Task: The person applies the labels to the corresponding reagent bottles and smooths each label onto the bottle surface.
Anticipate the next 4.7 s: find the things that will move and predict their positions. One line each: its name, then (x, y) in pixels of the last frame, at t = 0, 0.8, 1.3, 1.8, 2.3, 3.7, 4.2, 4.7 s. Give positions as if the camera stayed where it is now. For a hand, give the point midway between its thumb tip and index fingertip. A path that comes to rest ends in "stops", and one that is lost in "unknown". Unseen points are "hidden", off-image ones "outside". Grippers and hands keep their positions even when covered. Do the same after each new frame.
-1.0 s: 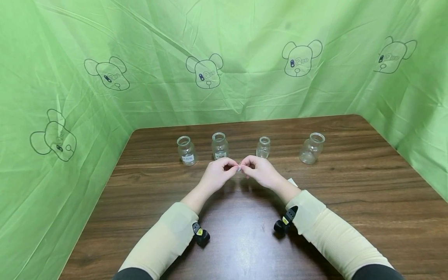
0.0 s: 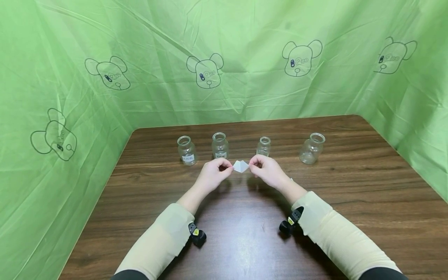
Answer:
pale label backing paper: (244, 166) (249, 167) (254, 169) (264, 175) (268, 176) (272, 177) (274, 179) (272, 181)
right hand: (249, 168) (256, 169) (260, 171) (269, 177) (274, 178) (281, 179) (284, 177) (280, 172)

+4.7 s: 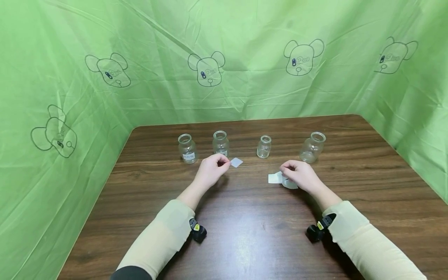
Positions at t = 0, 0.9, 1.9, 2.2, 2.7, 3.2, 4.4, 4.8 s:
white printed adhesive label: (237, 163) (241, 161) (243, 160) (247, 161) (247, 159) (252, 160) (257, 160) (258, 160)
left hand: (228, 164) (233, 163) (237, 162) (242, 164) (247, 166) (243, 160) (250, 160) (252, 159)
right hand: (281, 170) (260, 164) (252, 160) (249, 161) (251, 159) (258, 159) (262, 159) (263, 159)

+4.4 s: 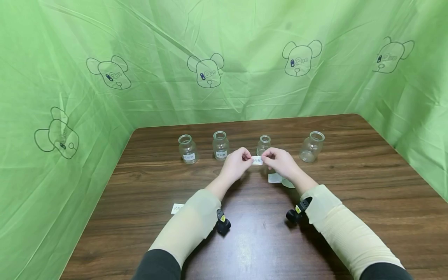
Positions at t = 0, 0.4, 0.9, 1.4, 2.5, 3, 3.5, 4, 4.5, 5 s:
white printed adhesive label: (257, 160) (258, 160) (261, 159) (264, 156) stops
left hand: (250, 160) (252, 158) (256, 158) (258, 154) (259, 152) (257, 151) (257, 151) (256, 148) (261, 145) (260, 146)
right hand: (261, 159) (263, 159) (266, 158) (269, 155) (271, 153) (269, 153) (269, 152) (272, 148) (266, 145) (268, 148)

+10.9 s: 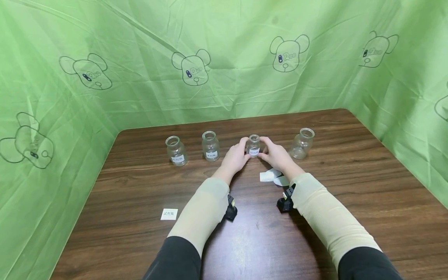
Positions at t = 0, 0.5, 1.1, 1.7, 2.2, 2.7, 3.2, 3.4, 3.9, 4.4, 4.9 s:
left hand: (250, 147) (249, 146) (247, 146) (243, 151) (237, 155) (226, 156) (212, 158) (207, 159) (192, 162) (182, 166) (177, 176)
right hand: (258, 147) (258, 147) (261, 146) (260, 149) (257, 152) (256, 154) (255, 155) (254, 157) (255, 158) stops

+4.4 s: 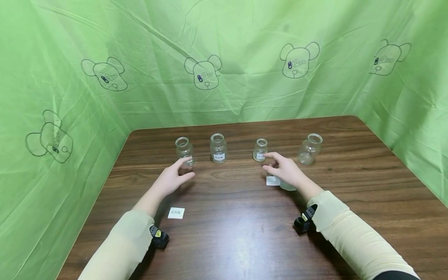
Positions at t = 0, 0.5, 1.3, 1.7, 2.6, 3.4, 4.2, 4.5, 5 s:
white printed adhesive label: (176, 213) (176, 213) (176, 213) (175, 214) (179, 204) (180, 197) (182, 195) (184, 192) (185, 188)
left hand: (190, 166) (185, 176) (181, 188) (182, 196) (180, 196) (180, 199) (180, 197) (180, 195) (182, 189)

